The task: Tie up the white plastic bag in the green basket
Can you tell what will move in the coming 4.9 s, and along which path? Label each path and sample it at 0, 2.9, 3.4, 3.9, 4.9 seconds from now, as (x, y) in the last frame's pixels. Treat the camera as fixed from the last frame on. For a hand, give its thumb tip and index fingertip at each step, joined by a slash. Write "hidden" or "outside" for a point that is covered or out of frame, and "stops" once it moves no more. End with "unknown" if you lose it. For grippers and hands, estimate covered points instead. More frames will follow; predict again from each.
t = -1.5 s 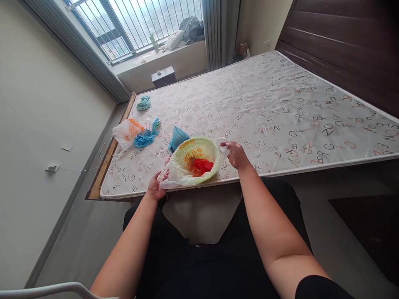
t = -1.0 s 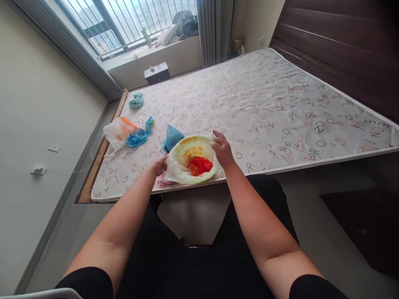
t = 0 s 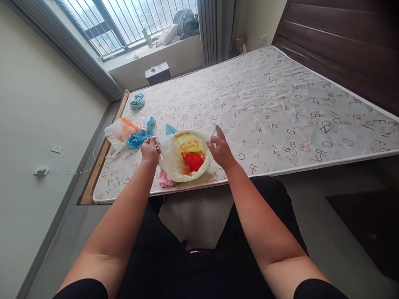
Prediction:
white plastic bag with red contents: (187, 156) (197, 164) (197, 158) (196, 155) (199, 159)
green plastic basket: (187, 156) (189, 164) (196, 156) stops
right hand: (205, 142)/(210, 147) (227, 130)/(226, 130) (221, 145)/(229, 144) (228, 135)/(230, 145) (226, 127)/(225, 131)

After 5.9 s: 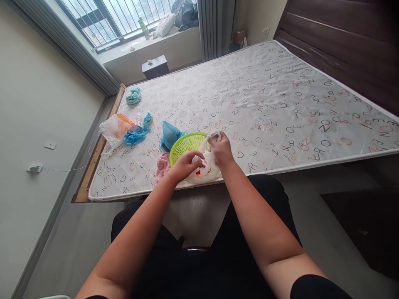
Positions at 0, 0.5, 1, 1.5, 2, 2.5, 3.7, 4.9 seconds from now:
right hand: (206, 135)/(212, 137) (196, 143)/(193, 146) (192, 154)/(189, 154) (195, 146)/(195, 142) (194, 151)/(192, 151) (192, 157)/(195, 155) (198, 158)/(197, 156) (198, 160)/(198, 160)

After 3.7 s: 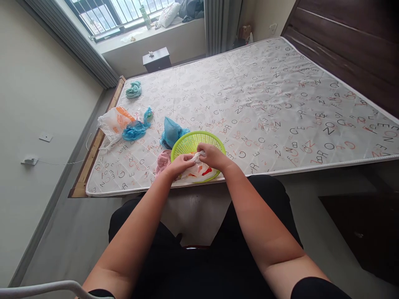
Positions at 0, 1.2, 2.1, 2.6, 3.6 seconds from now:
left hand: (197, 164)/(199, 163) (195, 166)/(200, 155) (196, 157)/(196, 159) (193, 162)/(196, 164) (171, 162)/(173, 164)
right hand: (201, 157)/(199, 155) (200, 159)/(201, 159) (200, 153)/(199, 156) (205, 145)/(204, 146) (217, 139)/(219, 140)

